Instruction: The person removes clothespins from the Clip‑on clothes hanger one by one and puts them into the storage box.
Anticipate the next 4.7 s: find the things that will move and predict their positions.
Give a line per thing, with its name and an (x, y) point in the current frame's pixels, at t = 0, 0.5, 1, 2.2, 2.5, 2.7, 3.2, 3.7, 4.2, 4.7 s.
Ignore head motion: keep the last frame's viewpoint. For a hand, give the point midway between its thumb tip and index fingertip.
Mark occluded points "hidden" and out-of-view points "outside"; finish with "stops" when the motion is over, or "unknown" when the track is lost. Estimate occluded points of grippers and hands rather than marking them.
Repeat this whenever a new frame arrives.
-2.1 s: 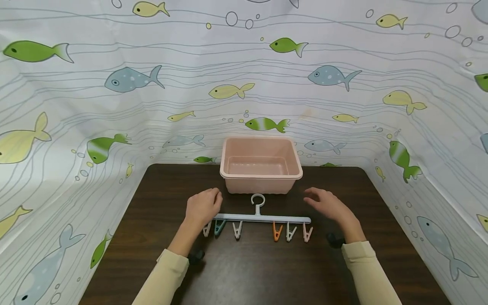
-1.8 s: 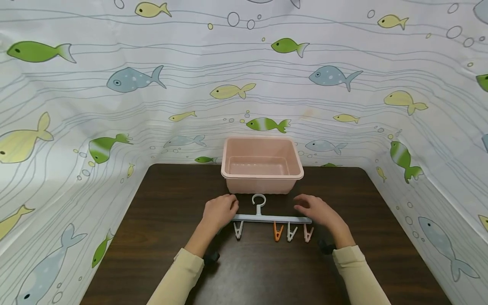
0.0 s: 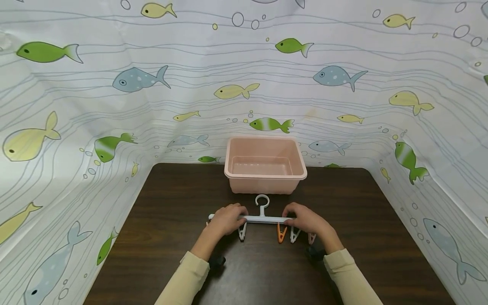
white clip-on clothes hanger: (262, 219) (263, 219) (264, 219) (264, 212) (263, 209) (262, 205) (259, 199) (256, 195) (252, 193) (250, 192)
pink clothespin: (311, 238) (313, 238) (314, 238) hidden hidden hidden hidden hidden (306, 197) (306, 198)
pale green clothespin: (294, 235) (295, 236) (296, 235) (296, 227) (295, 224) (294, 219) (294, 208) (291, 203) (289, 200) (287, 198)
left hand: (243, 221) (248, 221) (255, 220) (259, 216) (258, 212) (257, 210) (254, 203) (250, 199) (247, 198) (245, 197)
right hand: (280, 222) (281, 223) (283, 222) (286, 215) (284, 212) (283, 209) (290, 190) (306, 181) (305, 184) (300, 188)

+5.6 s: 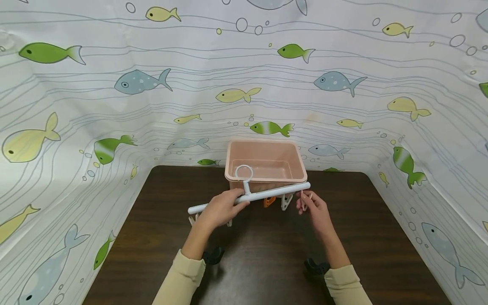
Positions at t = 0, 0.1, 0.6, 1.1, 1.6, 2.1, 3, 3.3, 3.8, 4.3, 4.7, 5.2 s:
pink clothespin: (306, 201) (305, 201) (306, 201) (307, 200) (308, 200) (307, 206) (310, 196) (310, 197) (311, 200) (315, 196) (317, 200) (318, 199)
left hand: (243, 204) (243, 206) (244, 207) (244, 207) (244, 208) (243, 210) (245, 209) (245, 209) (246, 210) (248, 210) stops
right hand: (297, 195) (297, 195) (298, 194) (300, 194) (301, 194) (298, 198) (302, 195) (302, 197) (305, 197) (305, 196) (308, 196) (309, 194)

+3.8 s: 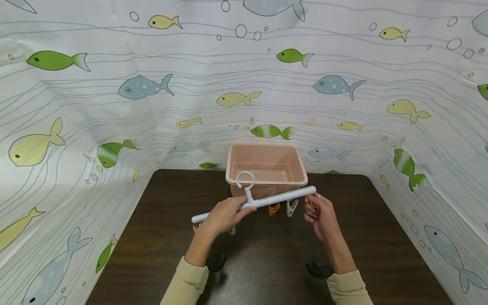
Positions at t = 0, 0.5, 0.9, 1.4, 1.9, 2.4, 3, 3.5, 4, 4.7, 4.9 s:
right hand: (305, 199) (305, 198) (309, 199) (309, 196) (316, 192) (306, 191) (307, 192) (308, 194) (306, 192) stops

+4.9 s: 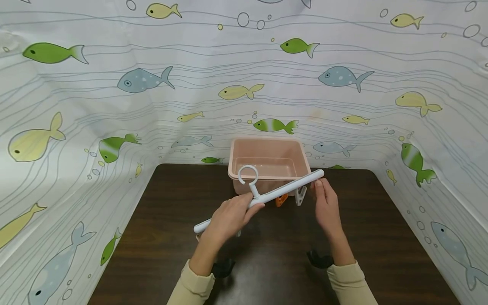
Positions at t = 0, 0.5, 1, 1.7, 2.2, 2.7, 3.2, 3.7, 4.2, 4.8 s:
white clip-on clothes hanger: (257, 199) (255, 200) (252, 198) (244, 195) (243, 196) (242, 197) (241, 198) (242, 198) (239, 196) (237, 194)
pink clothespin: (315, 189) (316, 189) (314, 190) (310, 182) (306, 171) (290, 155) (286, 152) hidden hidden hidden
pale green clothespin: (300, 197) (297, 196) (294, 194) (287, 188) (285, 190) (283, 190) (282, 192) (283, 191) (281, 188) (278, 184)
left hand: (253, 209) (250, 211) (247, 209) (241, 205) (239, 207) (238, 207) (239, 208) (239, 207) (237, 205) (234, 202)
right hand: (313, 186) (314, 187) (308, 190) (305, 183) (294, 172) (286, 156) (282, 154) (283, 156) (288, 162) (289, 172)

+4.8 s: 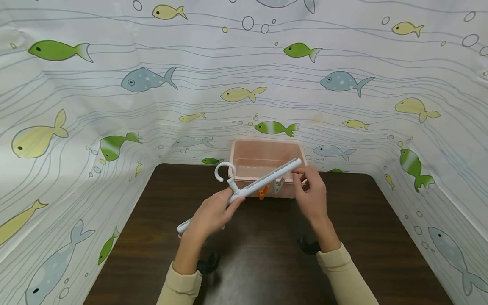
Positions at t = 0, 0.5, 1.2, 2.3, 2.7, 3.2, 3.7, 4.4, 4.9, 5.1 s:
white clip-on clothes hanger: (238, 195) (240, 195) (241, 197) (243, 200) (242, 200) (244, 201) (247, 198) (248, 199) (247, 200) (242, 196)
pale green clothespin: (278, 186) (280, 186) (282, 188) hidden hidden hidden hidden hidden hidden (291, 184)
left hand: (235, 203) (238, 204) (238, 206) (240, 209) (240, 209) (241, 212) (243, 208) (243, 209) (244, 209) (240, 206)
right hand: (290, 174) (279, 183) (272, 188) (280, 190) (280, 190) (280, 190) (285, 188) stops

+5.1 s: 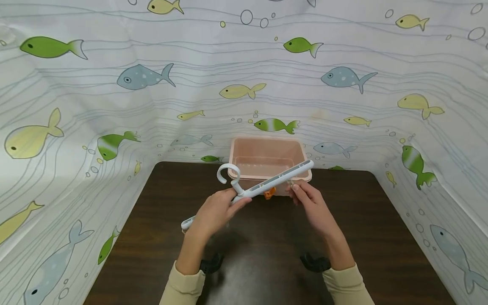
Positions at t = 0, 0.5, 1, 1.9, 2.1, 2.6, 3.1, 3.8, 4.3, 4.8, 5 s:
pale green clothespin: (291, 183) (293, 181) (292, 177) (284, 155) (283, 154) (281, 153) hidden hidden hidden hidden hidden
right hand: (288, 190) (288, 187) (288, 177) (281, 157) (281, 156) (279, 155) (283, 156) (282, 167) (274, 185) (257, 196) (258, 196)

